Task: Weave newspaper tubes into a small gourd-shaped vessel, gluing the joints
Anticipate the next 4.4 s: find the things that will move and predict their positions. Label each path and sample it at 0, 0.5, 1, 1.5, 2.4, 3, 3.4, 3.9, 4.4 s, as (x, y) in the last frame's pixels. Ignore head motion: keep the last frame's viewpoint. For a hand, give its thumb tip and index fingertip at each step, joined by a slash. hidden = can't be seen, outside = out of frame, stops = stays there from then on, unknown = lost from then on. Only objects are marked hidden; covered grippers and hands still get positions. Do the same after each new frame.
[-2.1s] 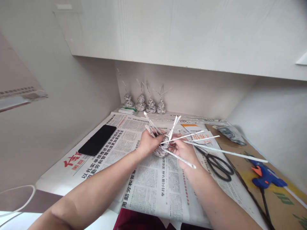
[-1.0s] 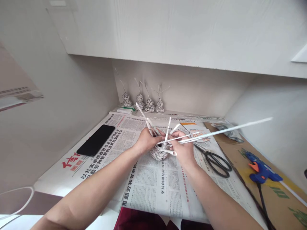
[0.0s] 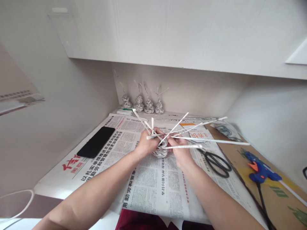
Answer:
unfinished woven newspaper gourd with protruding tubes: (161, 148) (161, 148) (161, 151) (167, 147) (165, 156) (166, 153) (166, 153) (167, 150) (166, 148)
left hand: (164, 137)/(164, 136) (161, 135)/(162, 135) (163, 135)/(162, 135) (161, 144)/(166, 129) (166, 151)/(162, 147) (166, 142)/(166, 141) (166, 141)/(167, 140) (165, 141)/(167, 138) (166, 139)/(165, 138)
right hand: (167, 134)/(168, 136) (165, 137)/(168, 139) (166, 138)/(166, 139) (172, 136)/(171, 136) (167, 144)/(167, 143) (168, 139)/(169, 138) (169, 139)/(170, 140) (169, 134)/(171, 140) (169, 136)/(169, 136)

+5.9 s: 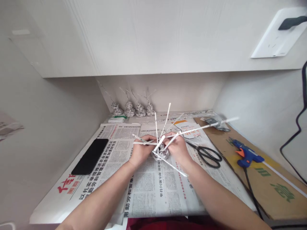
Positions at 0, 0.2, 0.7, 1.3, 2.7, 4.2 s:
unfinished woven newspaper gourd with protruding tubes: (161, 151) (161, 151) (159, 154) (159, 155) (157, 151) (155, 149)
left hand: (157, 143)/(158, 141) (158, 144)/(159, 140) (159, 146)/(159, 142) (160, 145)/(161, 144) (157, 140)/(155, 141) (155, 140)/(155, 136)

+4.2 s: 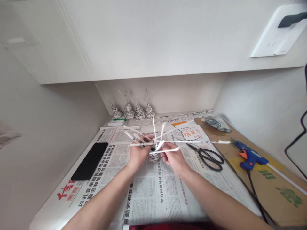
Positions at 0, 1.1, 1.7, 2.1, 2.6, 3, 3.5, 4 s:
unfinished woven newspaper gourd with protruding tubes: (154, 153) (157, 155) (158, 156) (160, 157) (159, 155) (158, 155) stops
left hand: (154, 143)/(154, 139) (157, 144)/(157, 140) (157, 145)/(158, 143) (158, 145)/(157, 144) (157, 144)/(158, 144) (155, 146)/(159, 145) stops

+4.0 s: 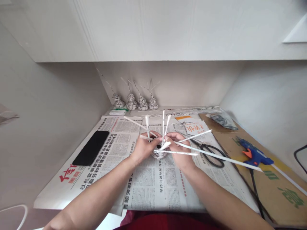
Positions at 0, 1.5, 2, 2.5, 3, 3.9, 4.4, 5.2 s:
left hand: (163, 138)/(162, 139) (162, 136)/(160, 138) (160, 135)/(159, 137) (158, 146)/(163, 131) (159, 139)/(162, 138) (163, 142)/(160, 141) stops

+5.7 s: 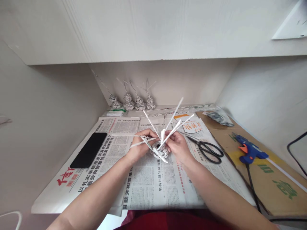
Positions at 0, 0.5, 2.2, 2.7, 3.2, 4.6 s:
unfinished woven newspaper gourd with protruding tubes: (160, 149) (159, 150) (153, 146) (156, 145) (157, 147) (159, 150)
left hand: (161, 139)/(157, 140) (160, 138)/(154, 138) (152, 136)/(152, 133) (153, 136)/(153, 135) (156, 137)/(154, 136) (161, 139)/(160, 138)
right hand: (161, 135)/(165, 135) (160, 137)/(164, 138) (155, 143)/(156, 137) (161, 140)/(159, 135) unknown

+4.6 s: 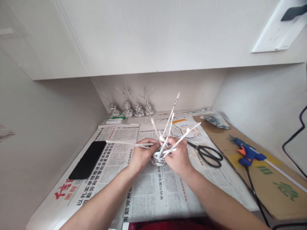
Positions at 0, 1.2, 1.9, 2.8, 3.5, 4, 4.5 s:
right hand: (164, 146)/(163, 146) (161, 143)/(162, 140) (163, 140)/(165, 141) (166, 142)/(165, 141) (165, 139)/(165, 139) (165, 142)/(166, 134) (167, 142)/(164, 135)

